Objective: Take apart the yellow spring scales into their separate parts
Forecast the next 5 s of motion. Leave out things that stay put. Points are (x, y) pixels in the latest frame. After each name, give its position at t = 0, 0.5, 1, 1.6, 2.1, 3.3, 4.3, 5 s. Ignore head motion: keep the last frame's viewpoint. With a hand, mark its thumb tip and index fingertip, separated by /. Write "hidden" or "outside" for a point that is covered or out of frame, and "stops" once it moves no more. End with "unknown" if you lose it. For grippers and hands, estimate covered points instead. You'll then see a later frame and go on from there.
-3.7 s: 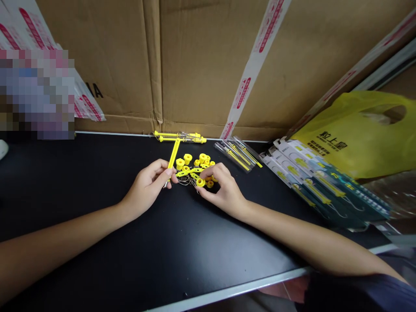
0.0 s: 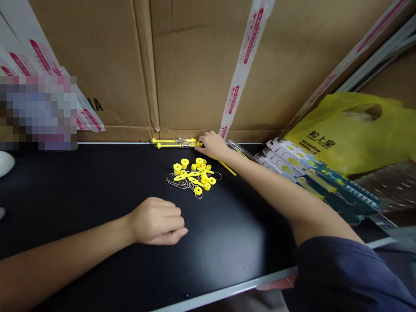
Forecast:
yellow round end cap: (198, 191) (198, 191) (198, 191) (198, 191) (198, 191) (195, 184) (184, 177) (184, 177)
yellow spring scale with hook: (176, 141) (170, 138) (161, 205) (162, 201) (163, 203) (163, 192) (155, 187) (157, 192)
small yellow adjusting nut: hidden hidden hidden (196, 200) (199, 202) (196, 195) (189, 187) (191, 191)
left hand: (187, 228)/(175, 232) (185, 223)/(177, 226) (186, 213)/(194, 200) (185, 206)/(184, 197) (183, 208)/(185, 198) (182, 198)/(178, 192) (175, 193)/(181, 183) (178, 198)/(180, 187)
right hand: (196, 148)/(200, 144) (191, 144)/(199, 142) (195, 206)/(199, 201) (197, 199)/(205, 206) (196, 207)/(203, 207) (190, 192)/(187, 161) (188, 194)/(189, 188) (188, 201)/(192, 192)

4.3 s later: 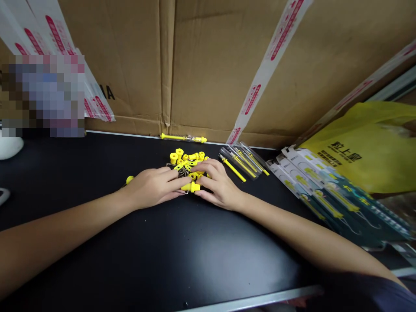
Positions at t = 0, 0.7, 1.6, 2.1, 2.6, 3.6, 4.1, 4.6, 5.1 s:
left hand: (182, 192)/(189, 182) (185, 198)/(188, 186) (184, 198)/(188, 188) (187, 199)/(188, 188) (185, 196)/(188, 186) stops
right hand: (196, 195)/(197, 189) (196, 202)/(200, 193) (199, 199)/(199, 193) (197, 201)/(201, 197) (196, 201)/(199, 194) (195, 200)/(198, 192) (196, 198)/(197, 190) (194, 197)/(198, 195) (195, 196)/(198, 194)

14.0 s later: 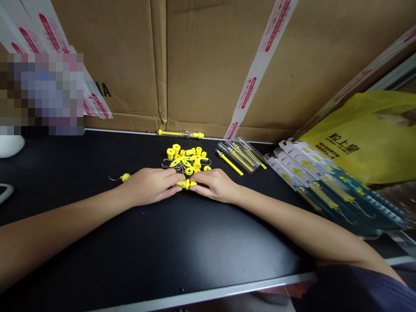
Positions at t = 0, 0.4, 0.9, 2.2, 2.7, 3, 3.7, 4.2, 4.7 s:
small yellow adjusting nut: (193, 184) (194, 185) (194, 185) (206, 164) (203, 164) stops
left hand: (179, 188)/(182, 181) (178, 188)/(182, 181) (178, 188)/(182, 181) (179, 187)/(171, 181) (172, 181)/(183, 174) (175, 184)/(175, 181) (178, 188)/(183, 180) (178, 187)/(183, 177) (179, 187)/(182, 174)
right hand: (191, 189)/(192, 187) (190, 195)/(191, 181) (193, 189)/(191, 183) (200, 164)/(208, 163) (206, 160)/(204, 161) (190, 195)/(186, 177) (190, 200)/(190, 183) (190, 197)/(187, 192) (189, 195)/(191, 190)

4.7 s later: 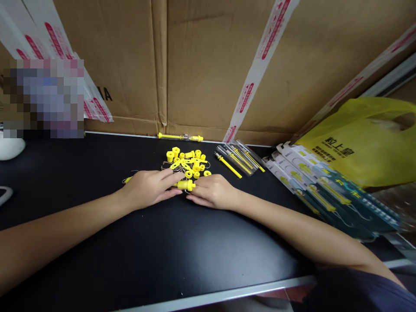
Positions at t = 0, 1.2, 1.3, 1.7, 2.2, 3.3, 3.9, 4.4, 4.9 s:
yellow spring scale with hook: (159, 183) (156, 184) (156, 184) (156, 184) (160, 187) (161, 188) (162, 190) (162, 193) (159, 192)
left hand: (179, 190)/(181, 177) (178, 190)/(177, 181) (178, 189)/(176, 180) (179, 188)/(178, 179) (180, 196)/(181, 187) (179, 197)/(180, 191) (187, 204)/(181, 194) (189, 204)/(179, 196) (187, 200)/(175, 195)
right hand: (189, 198)/(191, 193) (190, 197)/(196, 196) (191, 197)/(196, 197) (190, 195)/(196, 194) (194, 189)/(192, 185) (193, 190)/(189, 188) (190, 192)/(200, 193) (190, 189)/(203, 196) (187, 187)/(201, 195)

